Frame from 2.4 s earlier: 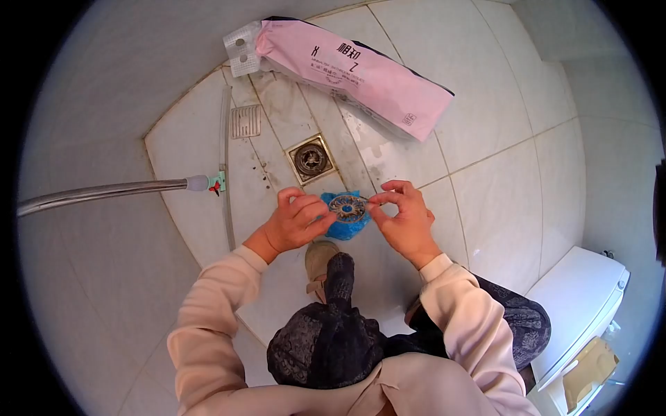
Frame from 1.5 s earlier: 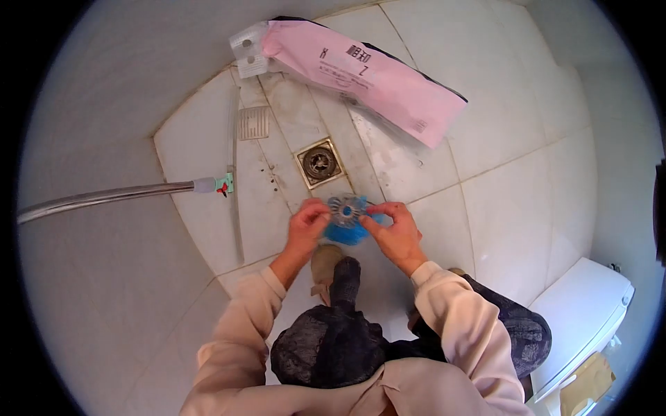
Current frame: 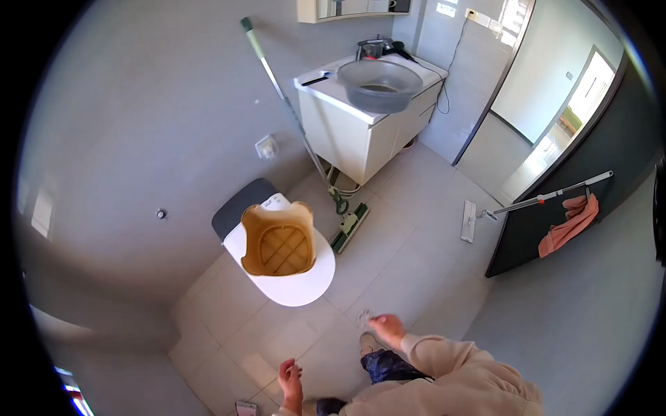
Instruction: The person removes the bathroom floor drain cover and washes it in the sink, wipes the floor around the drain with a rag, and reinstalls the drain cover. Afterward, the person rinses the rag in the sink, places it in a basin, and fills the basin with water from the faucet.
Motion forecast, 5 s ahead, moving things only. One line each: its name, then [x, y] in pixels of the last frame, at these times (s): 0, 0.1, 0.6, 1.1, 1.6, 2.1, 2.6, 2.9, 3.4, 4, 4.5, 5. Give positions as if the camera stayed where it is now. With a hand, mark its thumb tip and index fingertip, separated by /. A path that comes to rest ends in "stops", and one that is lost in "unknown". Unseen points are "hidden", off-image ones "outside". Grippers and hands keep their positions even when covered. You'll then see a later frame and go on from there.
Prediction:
round white slotted drain strainer: [365, 319] [393, 282] [467, 160] [474, 87] [420, 70] [410, 73] [400, 75] [398, 76] [400, 71] stops
brown rag: hidden hidden hidden [420, 62] [403, 69] [395, 73] [397, 64] [399, 71] [399, 62] stops
left hand: [295, 367]/[293, 361] [316, 338]/[313, 332] [399, 170]/[398, 165] [454, 82]/[450, 79] [408, 78]/[403, 74] [392, 84]/[391, 81] [396, 74]/[393, 72] [393, 78]/[390, 79] [397, 72]/[394, 71] [396, 67]/[394, 68] [402, 64]/[400, 63] [398, 68]/[393, 67]
right hand: [371, 322]/[375, 328] [395, 287]/[396, 294] [470, 162]/[469, 166] [477, 88]/[476, 91] [423, 69]/[422, 72] [400, 79]/[399, 81] [400, 73]/[401, 75] [400, 74]/[401, 76] [402, 70]/[402, 70] [402, 67]/[403, 67] [400, 68]/[399, 72] [398, 69]/[395, 71]

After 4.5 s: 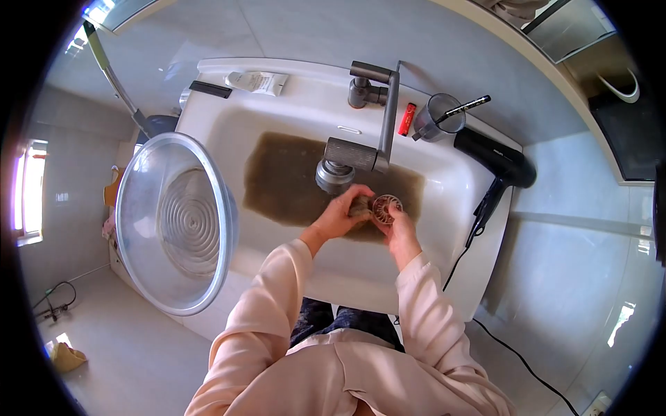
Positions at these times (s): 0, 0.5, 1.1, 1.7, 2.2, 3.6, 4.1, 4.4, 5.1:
round white slotted drain strainer: [387, 208] [388, 201] [388, 206] [385, 207] hidden [370, 194] [377, 200] [373, 195] [377, 202]
brown rag: [360, 207] [367, 203] [353, 204] [351, 216] [359, 207] [355, 197] [308, 177] [356, 201] [352, 203]
left hand: [371, 213]/[373, 203] [369, 200]/[366, 187] [368, 204]/[367, 197] [365, 201]/[364, 191] [354, 192]/[350, 181] [368, 202]/[359, 192] [330, 194]/[326, 184] [363, 200]/[357, 188] [338, 194]/[336, 185]
right hand: [390, 203]/[382, 203] [388, 198]/[384, 192] [394, 201]/[386, 198] [389, 201]/[383, 197] [365, 195]/[360, 198] [382, 188]/[372, 186] [387, 197]/[382, 199] [380, 200]/[376, 201] [385, 201]/[383, 204]

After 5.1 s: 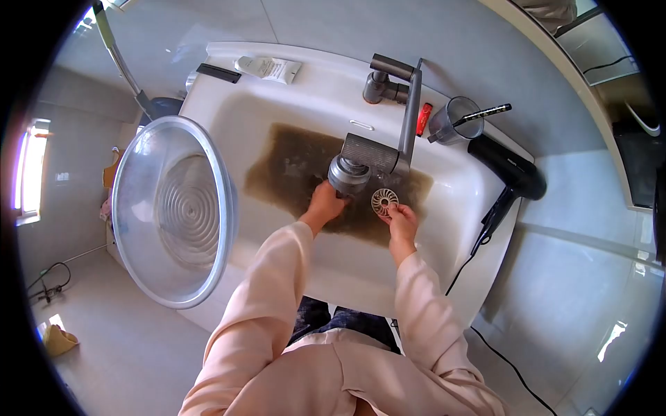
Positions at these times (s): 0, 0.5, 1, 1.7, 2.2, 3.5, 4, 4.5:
round white slotted drain strainer: [384, 202] [395, 197] [395, 195] [389, 188] [378, 188] [374, 246] [386, 223] [403, 221]
brown rag: [361, 203] [357, 205] [354, 210] [351, 211] [350, 211] [365, 230] hidden hidden
left hand: [345, 191]/[342, 181] [359, 196]/[361, 186] [353, 189]/[346, 173] [335, 200]/[335, 181] [336, 179]/[353, 181] [367, 198]/[388, 208] [391, 211]/[408, 216] [407, 191]/[419, 195]
right hand: [393, 201]/[390, 205] [404, 200]/[402, 202] [402, 198]/[401, 200] [372, 199]/[375, 198] [378, 192]/[375, 191] [372, 251]/[376, 233] [387, 237]/[396, 221] [400, 237]/[408, 217]

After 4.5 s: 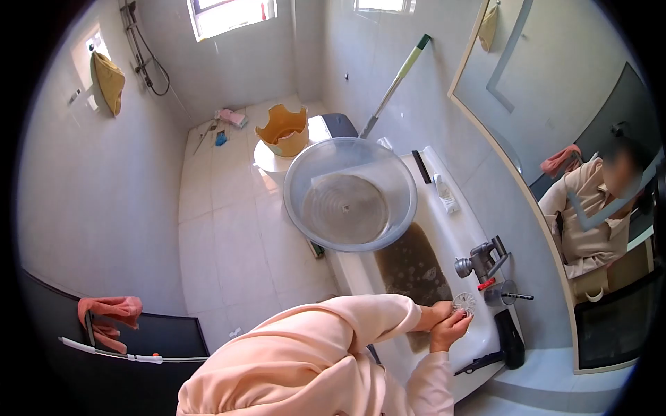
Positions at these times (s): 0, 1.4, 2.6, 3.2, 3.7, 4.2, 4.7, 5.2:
round white slotted drain strainer: [464, 305] [210, 107] [223, 100] [220, 119] [239, 113] [227, 115] [241, 95] [241, 101]
pink, white and black plastic package bag: [233, 118] [233, 118] [233, 118] [233, 118] [233, 118] [234, 117] [251, 110] [253, 116]
brown rag: hidden [203, 126] [211, 150] stops
left hand: [460, 306]/[460, 315] [176, 121]/[191, 122] [199, 120]/[199, 122] [176, 119]/[176, 121] [213, 123]/[213, 123] [221, 112]/[221, 110] [220, 137]/[222, 132] [209, 138]/[211, 134]
right hand: [460, 309]/[465, 306] [211, 111]/[208, 113] [223, 100]/[223, 102] [220, 118]/[221, 120] [238, 113]/[238, 115] [227, 115]/[227, 116] [240, 98]/[242, 99] [239, 103]/[242, 103]

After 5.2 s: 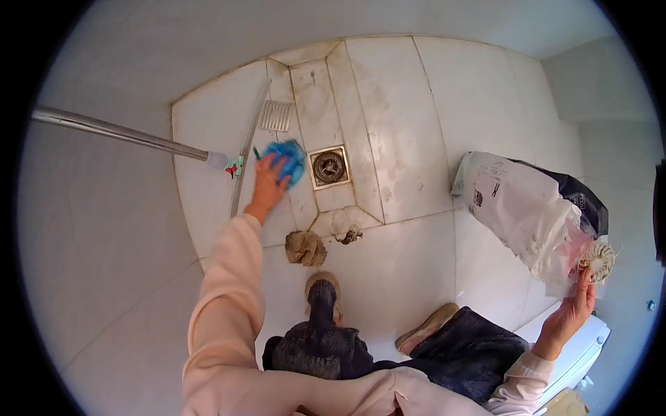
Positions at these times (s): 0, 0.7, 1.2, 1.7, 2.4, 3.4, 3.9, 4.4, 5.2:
crumpled blue plastic bag: [284, 162] [297, 134] [270, 112] [282, 72] [363, 223] [354, 233] [376, 218] [384, 223] [487, 117]
left hand: [278, 178]/[286, 159] [294, 149]/[293, 135] [272, 121]/[265, 109] [290, 79]/[289, 64] [354, 242]/[374, 237] [353, 251]/[364, 229] [375, 222]/[383, 216] [385, 225]/[391, 217] [538, 112]/[528, 81]
right hand: [588, 277]/[587, 265] [586, 274]/[584, 261] [585, 279]/[583, 268] [586, 284]/[586, 273] [585, 275]/[583, 263] [584, 275]/[582, 263] [584, 276]/[582, 264] [586, 276]/[583, 265] [593, 262]/[588, 247]

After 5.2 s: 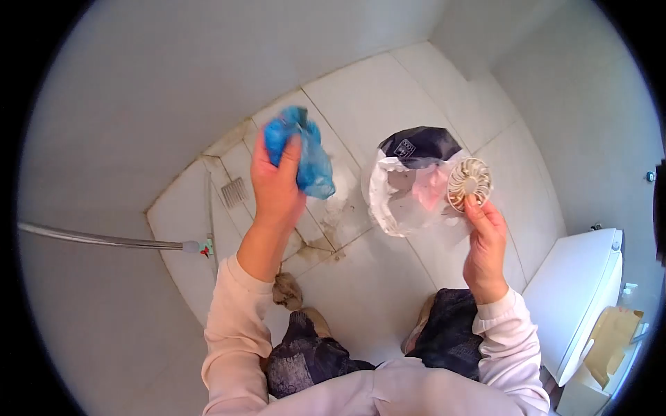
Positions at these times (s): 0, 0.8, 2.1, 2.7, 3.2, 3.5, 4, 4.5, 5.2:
round white slotted drain strainer: [469, 184] [475, 186] [491, 188] [494, 187] [494, 185] [488, 185] [463, 168] [497, 184] [531, 183]
crumpled blue plastic bag: [299, 152] [414, 200] hidden hidden hidden hidden [385, 173] [443, 189] [460, 184]
pink, white and black plastic package bag: [416, 182] [429, 198] [414, 183] [417, 182] [415, 180] [412, 182] [406, 176] [456, 196] [480, 189]
brown rag: hidden hidden [255, 245] [311, 218] [324, 260] stops
small dark scrap of debris: hidden hidden [223, 248] [223, 248] [223, 248] [221, 247] [273, 132] [482, 181] hidden
left hand: [298, 135]/[290, 117] [431, 196]/[427, 170] [264, 249]/[257, 238] [309, 212]/[305, 198] [221, 250]/[216, 244] [225, 248]/[222, 247] [256, 134]/[252, 141] [484, 178]/[480, 173] [395, 120]/[392, 109]
right hand: [472, 199]/[460, 189] [476, 202]/[462, 193] [496, 217]/[489, 198] [494, 215]/[491, 198] [496, 218]/[492, 199] [492, 220]/[488, 199] [481, 188]/[470, 179] [500, 195]/[485, 191] [534, 197]/[522, 189]

